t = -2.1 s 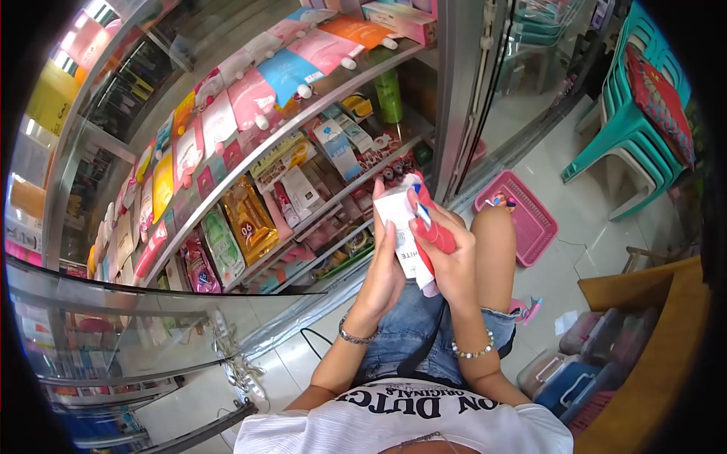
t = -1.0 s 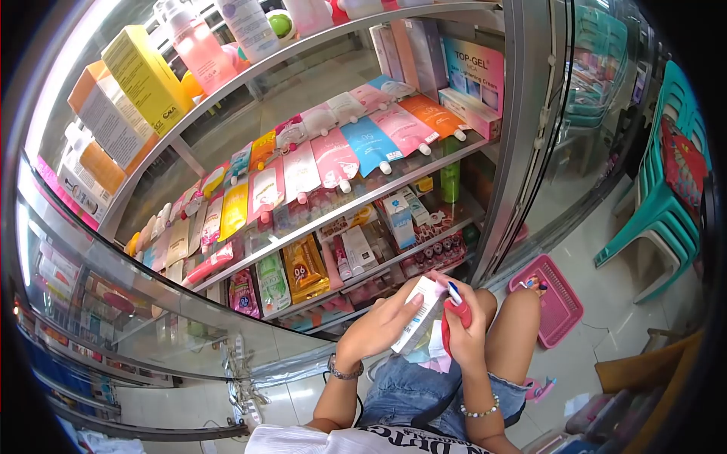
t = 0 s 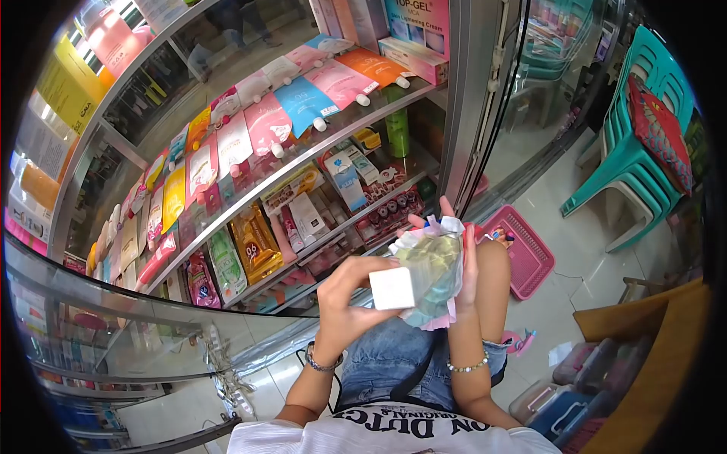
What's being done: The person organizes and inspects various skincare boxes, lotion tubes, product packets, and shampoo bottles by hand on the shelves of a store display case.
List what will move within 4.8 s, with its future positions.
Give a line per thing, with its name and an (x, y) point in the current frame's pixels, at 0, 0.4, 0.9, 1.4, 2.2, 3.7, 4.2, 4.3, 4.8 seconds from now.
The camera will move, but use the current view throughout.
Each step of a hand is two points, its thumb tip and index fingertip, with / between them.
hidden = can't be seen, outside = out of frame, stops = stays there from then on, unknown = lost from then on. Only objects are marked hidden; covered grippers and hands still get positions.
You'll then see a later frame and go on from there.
red and multicolored cleaning cloth: (434, 270) (424, 282) (433, 271) (431, 272) (433, 272) (437, 272) stops
white skincare box labeled WHITE: (396, 286) (382, 278) (303, 220) (309, 207) (336, 225) (328, 203) stops
left hand: (407, 304)/(393, 263) (382, 280)/(358, 248) (303, 224)/(280, 205) (310, 209)/(291, 192) (350, 239)/(335, 215) (341, 225)/(311, 198) stops
right hand: (462, 225)/(433, 208) (420, 244)/(395, 241) (446, 228)/(423, 227) (445, 230)/(421, 232) (447, 230)/(423, 233) (449, 231)/(427, 233) unknown

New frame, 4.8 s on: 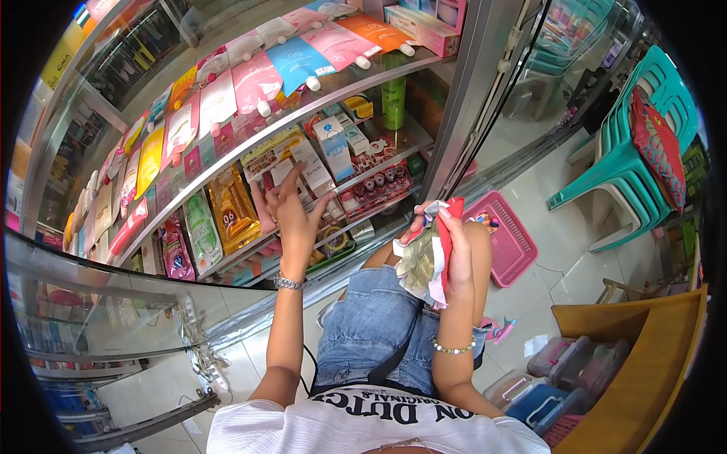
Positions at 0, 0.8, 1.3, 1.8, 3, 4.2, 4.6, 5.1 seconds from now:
red and multicolored cleaning cloth: (428, 251) (424, 252) (416, 255) (399, 250) (420, 271) (433, 252) (389, 272) (442, 257)
white skincare box with black logo: (283, 175) (283, 175) (289, 189) (295, 202) (404, 250) (415, 268) (380, 216) (404, 226)
left hand: (327, 195)/(301, 168) (297, 209)/(279, 176) (295, 212)/(271, 180) (290, 216)/(271, 198) (368, 267)/(344, 237) (427, 278)/(408, 248) (350, 197)/(377, 167) (368, 196)/(399, 176)
right hand: (445, 209)/(421, 209) (441, 209)/(416, 211) (435, 207)/(407, 212) (420, 210)/(396, 200) (407, 257)/(408, 231) (430, 258)/(443, 254) (386, 327)/(373, 317) (461, 334)/(469, 280)

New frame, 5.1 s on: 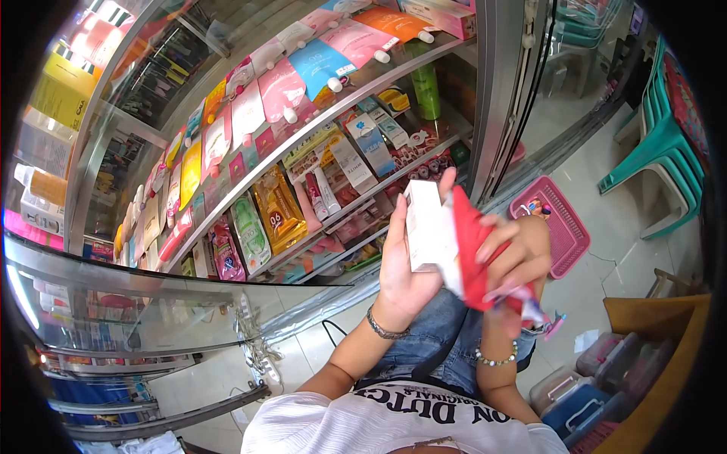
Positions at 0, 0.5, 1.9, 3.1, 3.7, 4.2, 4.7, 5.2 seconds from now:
red and multicolored cleaning cloth: (477, 255) (509, 208) (490, 226) (439, 231) (433, 253) (474, 239) (465, 245) (497, 247)
white skincare box with black logo: (427, 227) (450, 210) (449, 258) (398, 234) (404, 251) (412, 269) (385, 249) (362, 230)
left hand: (402, 193)/(433, 170) (420, 216)/(400, 182) (456, 284)/(439, 253) (401, 257)/(369, 235) (406, 266)/(374, 220) (409, 277)/(364, 218) (449, 307)/(457, 292) (372, 261)/(360, 243)
right hand: (495, 338)/(504, 281) (536, 277)/(527, 189) (466, 248)/(490, 212) (416, 238)/(425, 208) (422, 234)/(414, 226) (501, 210)/(479, 207) (464, 214)/(454, 196) (531, 193)/(519, 197)

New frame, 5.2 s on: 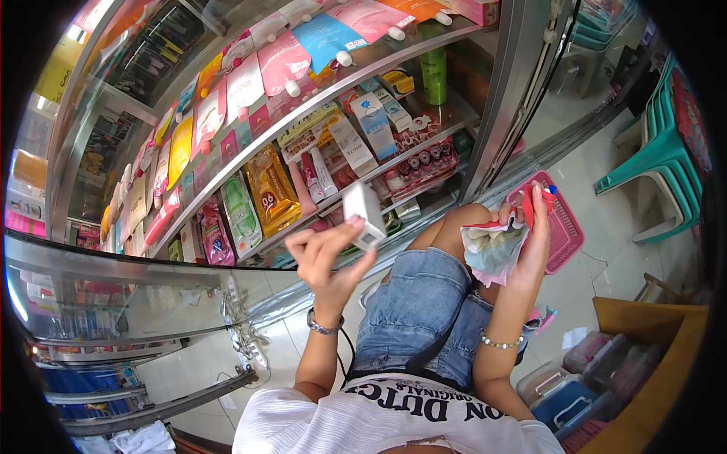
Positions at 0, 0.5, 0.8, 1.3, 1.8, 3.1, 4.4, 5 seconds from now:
white skincare box with black logo: (363, 216) (338, 192) (342, 192) (344, 189) (342, 185) (331, 159) stops
left hand: (372, 249)/(362, 229) (350, 226)/(345, 205) (351, 221)/(345, 201) (356, 218)/(346, 197) (355, 211)/(344, 190) (341, 185)/(340, 174) stops

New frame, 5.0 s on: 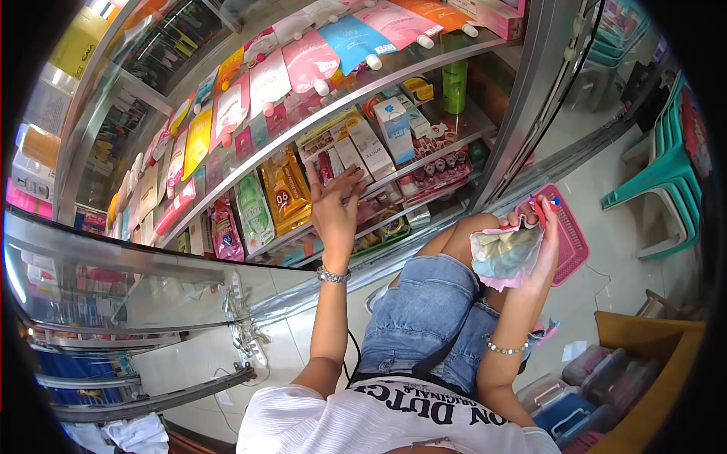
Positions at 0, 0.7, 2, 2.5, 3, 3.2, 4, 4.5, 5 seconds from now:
red and multicolored cleaning cloth: (509, 249) (508, 248) hidden hidden (498, 241) (448, 243) (500, 255) (510, 262) (494, 255)
small white cream tube: (336, 165) (336, 165) (336, 165) (356, 201) (374, 216) (436, 233) (485, 257) (500, 283) (487, 262)
left hand: (360, 185)/(358, 176) (360, 187)/(357, 176) (357, 215)/(347, 189) (358, 222)/(353, 206) (346, 218)/(337, 211) (401, 239)/(390, 227) (467, 275)/(469, 265) (471, 281)/(473, 266) (467, 277)/(467, 255)

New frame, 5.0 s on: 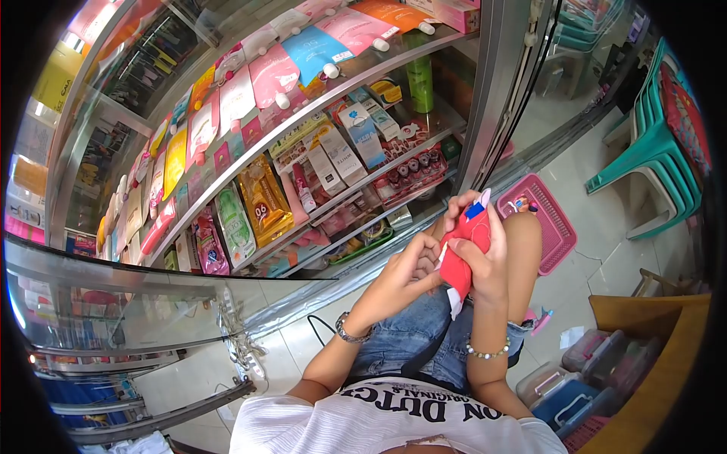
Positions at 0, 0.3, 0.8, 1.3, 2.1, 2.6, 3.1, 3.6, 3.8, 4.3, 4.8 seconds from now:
red and multicolored cleaning cloth: (466, 250) (471, 240) (462, 237) (471, 235) (460, 224) (456, 228) (470, 234) (444, 244) (453, 243) (438, 259) (457, 235)
small white cream tube: (442, 258) (443, 258) (433, 261) hidden hidden hidden (453, 260) (408, 264) (412, 264) (423, 266) (379, 226)
left hand: (443, 274)/(441, 252) (445, 274)/(444, 270) (442, 277)/(437, 286) (445, 274)/(439, 270) (441, 270)/(437, 263) (450, 277)/(438, 272) (456, 294)/(451, 285) (441, 273)/(428, 270) (405, 288)/(392, 287) (403, 274)/(401, 255) (348, 233)/(340, 214)
right hand: (455, 237)/(464, 192) (471, 211)/(471, 174) (461, 217)/(463, 187) (487, 212)/(478, 200) (479, 217)/(468, 201) (499, 221)/(472, 200) (519, 222)/(493, 194) (444, 244)/(446, 206) (453, 234)/(446, 216) (436, 238)/(434, 240) (455, 213)/(456, 205)

